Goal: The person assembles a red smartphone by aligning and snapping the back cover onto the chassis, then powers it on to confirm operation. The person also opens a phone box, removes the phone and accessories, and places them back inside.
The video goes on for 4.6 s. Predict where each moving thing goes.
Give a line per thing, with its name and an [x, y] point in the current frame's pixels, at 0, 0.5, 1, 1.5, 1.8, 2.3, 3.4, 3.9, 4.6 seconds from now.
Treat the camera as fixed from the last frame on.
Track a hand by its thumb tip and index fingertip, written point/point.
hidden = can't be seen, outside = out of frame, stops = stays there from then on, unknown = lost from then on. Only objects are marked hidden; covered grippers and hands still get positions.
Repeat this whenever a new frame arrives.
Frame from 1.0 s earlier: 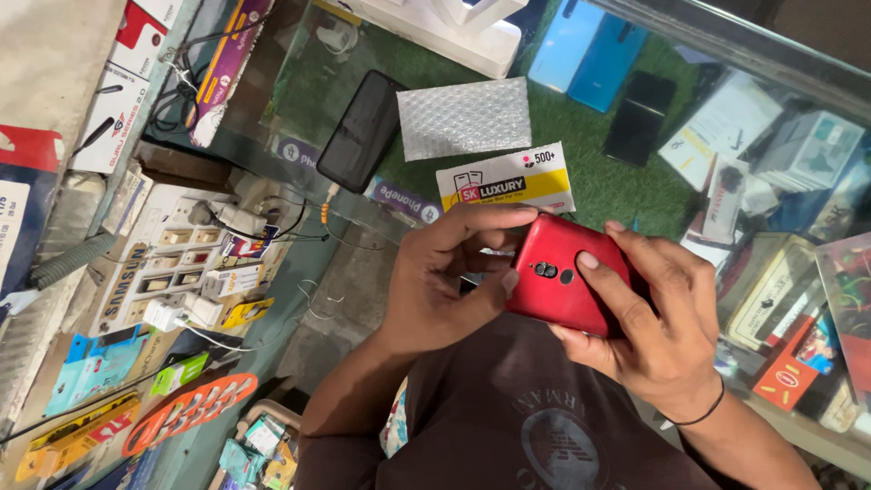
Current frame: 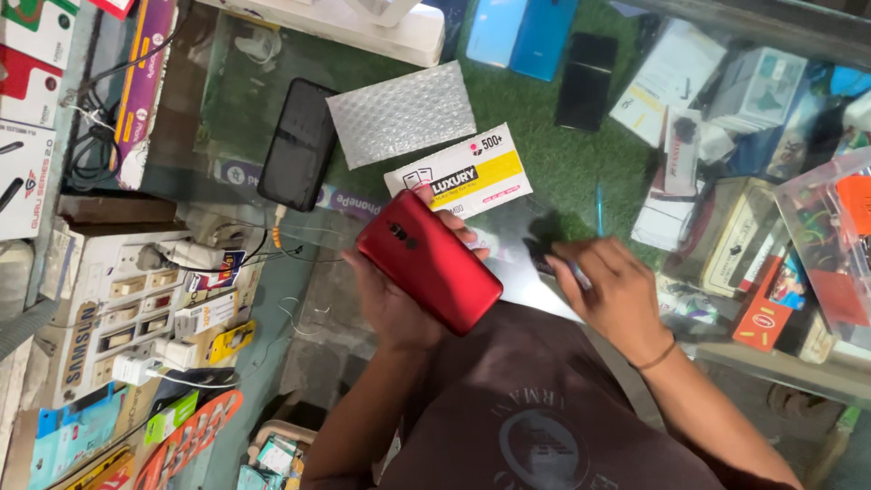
red smartphone: [429, 261] [424, 262] [477, 235] [501, 229] [497, 245] [488, 265] [512, 224] [550, 184] [507, 234]
left hand: [336, 252]/[427, 198] [332, 247]/[422, 193] [453, 210]/[448, 182] [484, 271]/[435, 169] [483, 249]/[451, 178] [519, 222]/[480, 192] [470, 281]/[483, 102] [622, 360]/[608, 193] [565, 94]/[523, 31]
right hand: [554, 264]/[562, 251] [544, 223]/[537, 204] [533, 263]/[508, 229] [555, 231]/[505, 223] [552, 244]/[481, 254] [544, 256]/[475, 265] [521, 269]/[521, 205] [647, 339]/[631, 195] [569, 234]/[480, 239]

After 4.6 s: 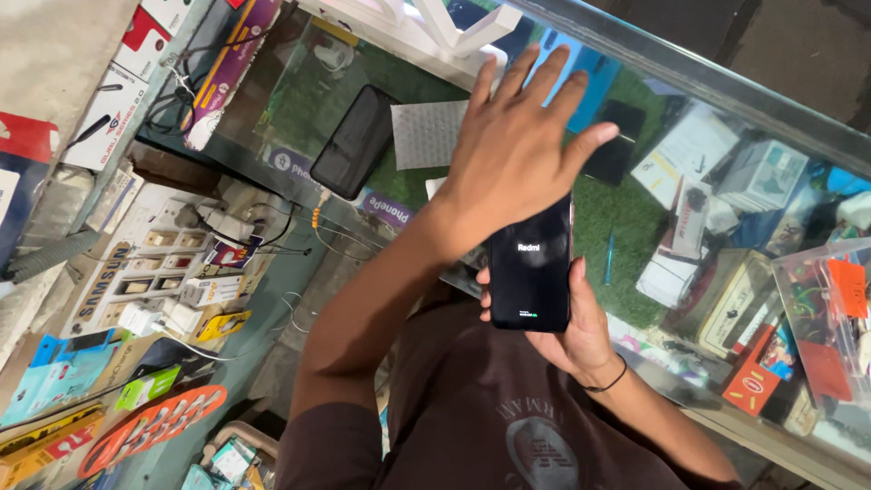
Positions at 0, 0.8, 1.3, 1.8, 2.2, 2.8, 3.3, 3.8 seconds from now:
red smartphone: [529, 252] [538, 244] [540, 235] [518, 235] [485, 271] [494, 257] [482, 240] [501, 201]
left hand: [607, 132]/[578, 77] [545, 206]/[571, 178] [551, 205]/[560, 168] [539, 238]/[545, 195] [476, 218]/[466, 218] [491, 233]/[474, 206] [446, 185]/[461, 198] [466, 212]/[471, 204]
right hand: [587, 260]/[502, 253] [551, 316]/[527, 244] [505, 313]/[525, 239] [515, 298]/[507, 269] [494, 317]/[492, 284] [531, 261]/[507, 275] [461, 295]/[512, 215] [475, 241]/[540, 193]

